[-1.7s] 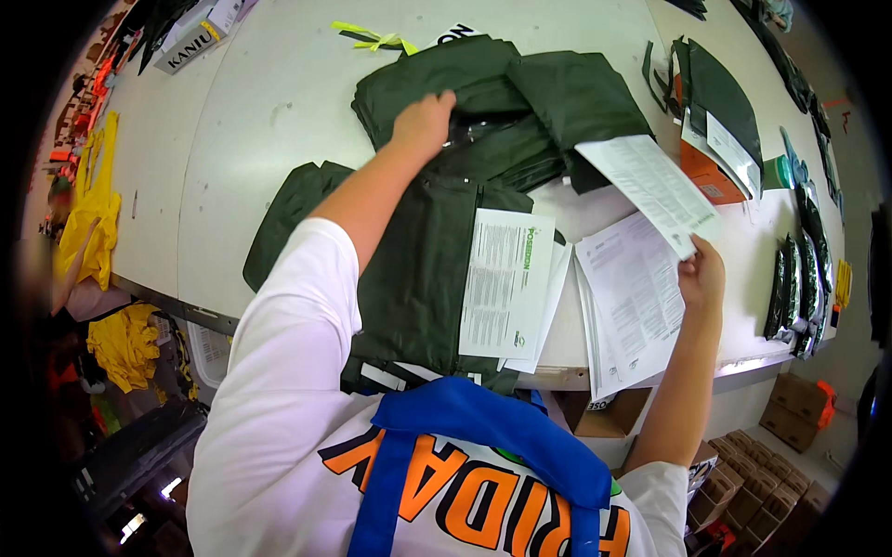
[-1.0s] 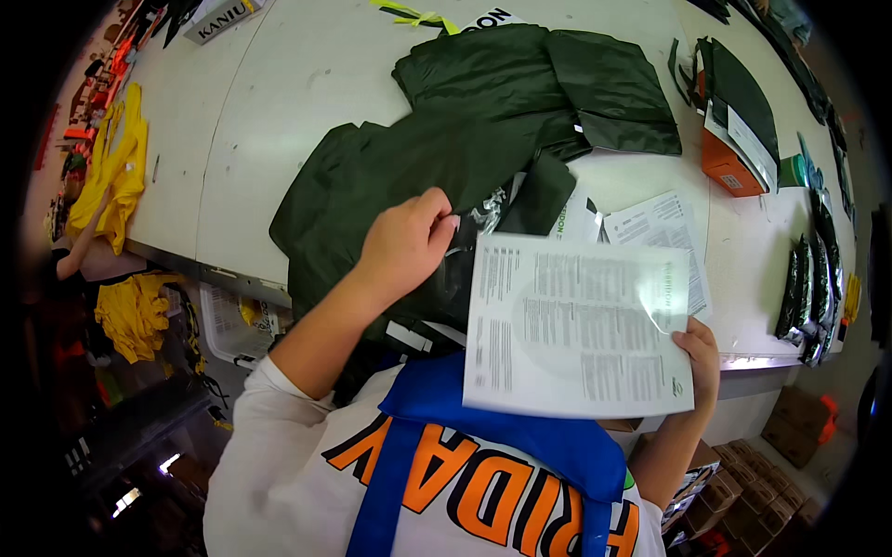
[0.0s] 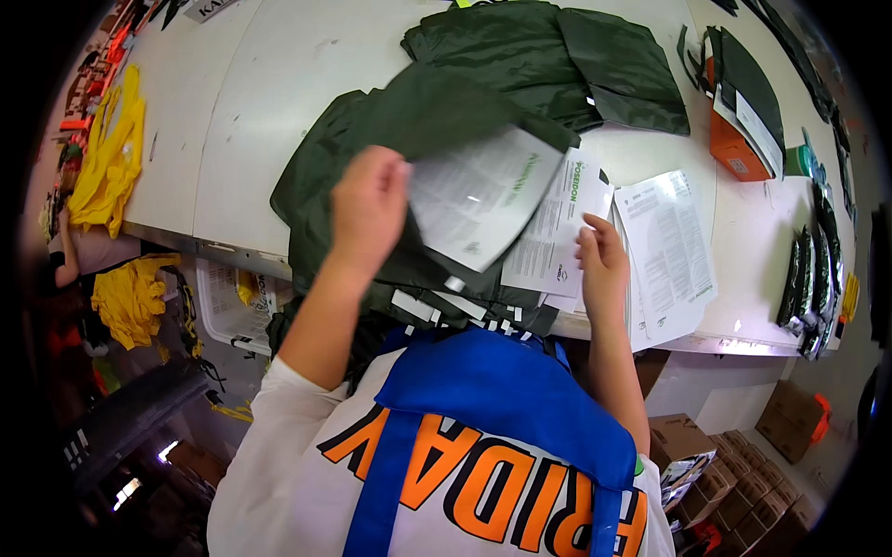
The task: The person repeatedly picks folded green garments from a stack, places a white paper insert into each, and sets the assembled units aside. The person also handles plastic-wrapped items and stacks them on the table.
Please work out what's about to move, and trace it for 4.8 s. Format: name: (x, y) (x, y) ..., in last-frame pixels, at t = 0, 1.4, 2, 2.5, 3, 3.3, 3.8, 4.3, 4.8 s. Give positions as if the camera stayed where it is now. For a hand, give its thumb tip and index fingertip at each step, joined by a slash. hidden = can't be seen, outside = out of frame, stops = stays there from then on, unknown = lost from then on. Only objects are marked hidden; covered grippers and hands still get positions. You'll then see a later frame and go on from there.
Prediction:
green pouch with clear plastic front: (446, 146) (366, 196) (257, 239) stops
white printed paper insert: (481, 195) (392, 238) (291, 254) stops
green pouch with clear plastic front: hidden (499, 165) (466, 148) (489, 165) (481, 163) (480, 164) (487, 171) (481, 182) (586, 62)
white printed paper insert: (557, 227) (604, 211) (597, 207) (581, 211) (570, 209) (567, 208) (567, 209) (575, 217) (678, 196)
left hand: (403, 165)/(397, 163) (302, 221)/(299, 216) (528, 183)/(526, 163) (540, 201)/(543, 192) (531, 202)/(535, 191) (533, 209)/(533, 193) (412, 165)/(389, 136) (417, 192)/(414, 168) (490, 18)/(495, 15)
right hand: (585, 231)/(585, 221) (636, 261)/(633, 255) (630, 262)/(626, 259) (591, 243)/(589, 240) (581, 236)/(579, 240) (580, 235)/(578, 241) (579, 231)/(576, 240) (585, 241)/(579, 242) (700, 251)/(693, 242)

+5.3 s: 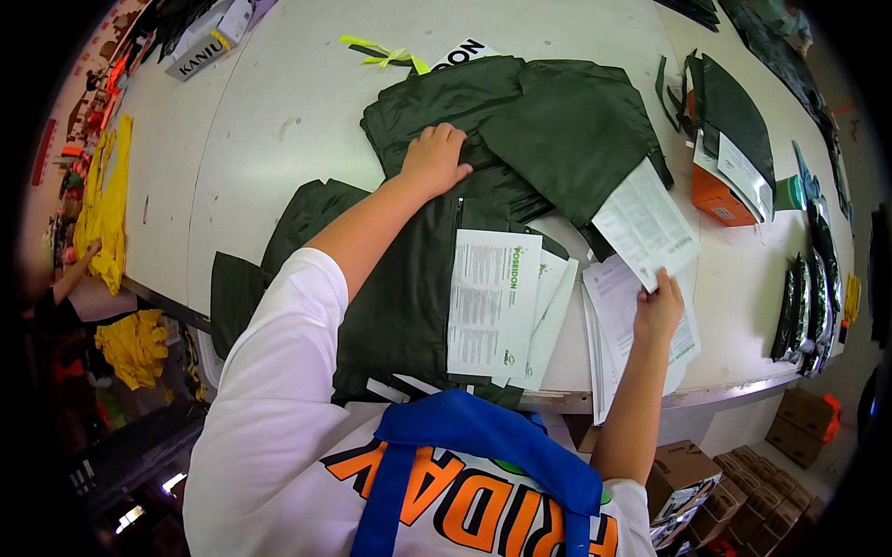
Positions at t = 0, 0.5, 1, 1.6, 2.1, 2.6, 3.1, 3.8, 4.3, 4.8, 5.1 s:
white printed paper insert: (645, 226) (653, 242) (570, 343) (546, 316) (497, 304) (492, 303) (481, 290) (510, 288) (516, 285) (552, 297) (613, 381)
green pouch with clear plastic front: (439, 118) (428, 69) (422, 256) (402, 279) (384, 259) (397, 265) (394, 252) (379, 274) (393, 278) (415, 286) (451, 339)
left hand: (466, 169)/(461, 137) (400, 0)/outside (424, 299)/(414, 298) (443, 309)/(433, 309) (431, 296)/(416, 278) (443, 301)/(440, 297) (372, 243)/(360, 223) (322, 243)/(328, 225) (343, 288)/(345, 243) (362, 281)/(353, 239) (337, 334)/(330, 334)
right hand: (663, 268)/(659, 272) (681, 299)/(676, 309) (661, 401)/(657, 390) (607, 356)/(599, 353) (538, 342)/(533, 345) (505, 332)/(501, 333) (502, 324)/(501, 332) (529, 322)/(520, 321) (530, 312)/(525, 298) (562, 334)/(560, 315) (600, 362)/(600, 356)

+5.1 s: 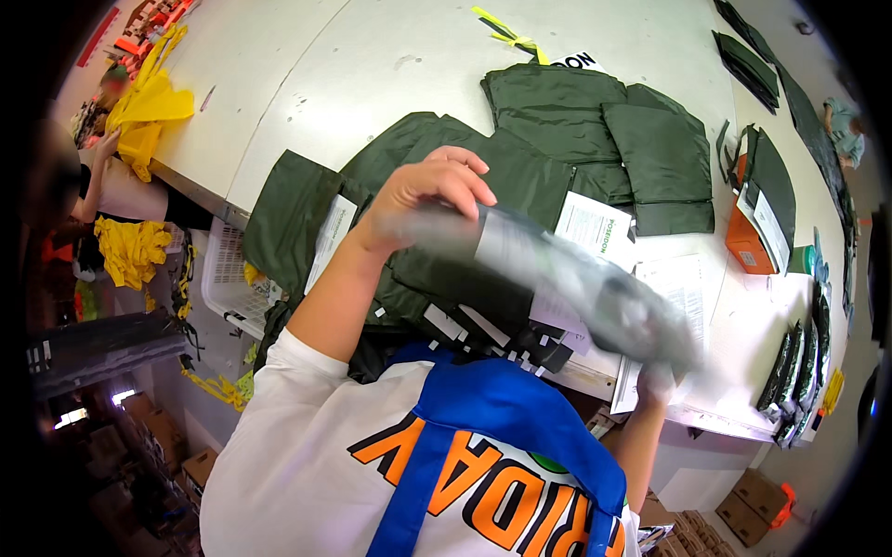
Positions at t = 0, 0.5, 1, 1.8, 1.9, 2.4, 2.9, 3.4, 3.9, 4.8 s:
white printed paper insert: (655, 355) (582, 366) (526, 336) (628, 235) (615, 259) (604, 277) (661, 326) (556, 394) (558, 374) (553, 367)
green pouch with clear plastic front: (551, 272) (511, 264) (487, 231) (587, 128) (581, 135) (580, 195) (617, 221) (554, 280) (548, 271) (545, 266)
left hand: (465, 228)/(465, 223) (442, 207)/(466, 190) (508, 257)/(537, 251) (579, 205)/(588, 169) (583, 214)/(593, 188) (590, 236)/(597, 229) (625, 336)/(633, 333) (561, 309)/(571, 296) (507, 268)/(526, 280) (506, 193)/(506, 182)
right hand: (645, 338)/(650, 329) (607, 331)/(611, 312) (570, 313)/(556, 288) (597, 285)/(592, 269) (612, 284)/(602, 269) (602, 293)/(594, 286) (631, 332)/(638, 309) (590, 365)/(588, 348) (589, 356)/(580, 339) (586, 351)/(575, 339)

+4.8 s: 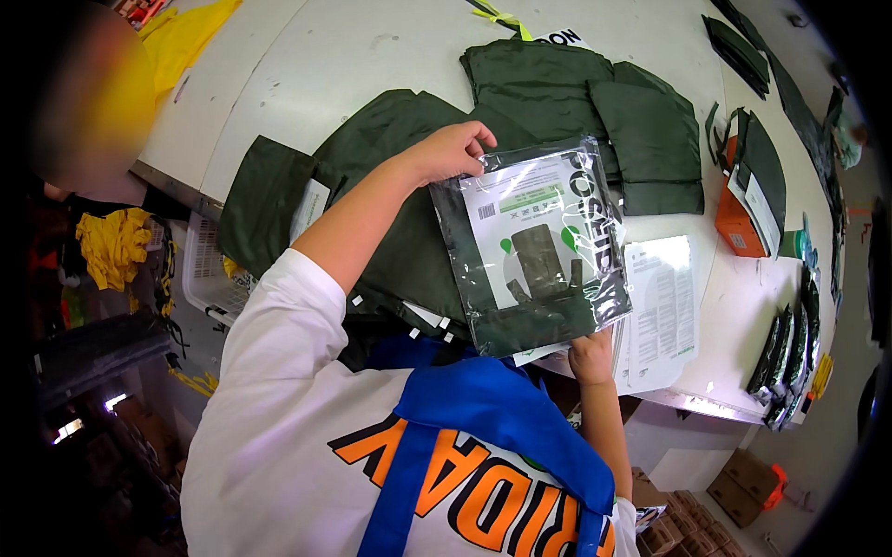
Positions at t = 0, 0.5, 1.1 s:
green pouch with clear plastic front: (531, 248) (534, 245) (550, 243)
left hand: (489, 171)/(489, 159) (475, 168)/(493, 166) (491, 185)/(505, 144)

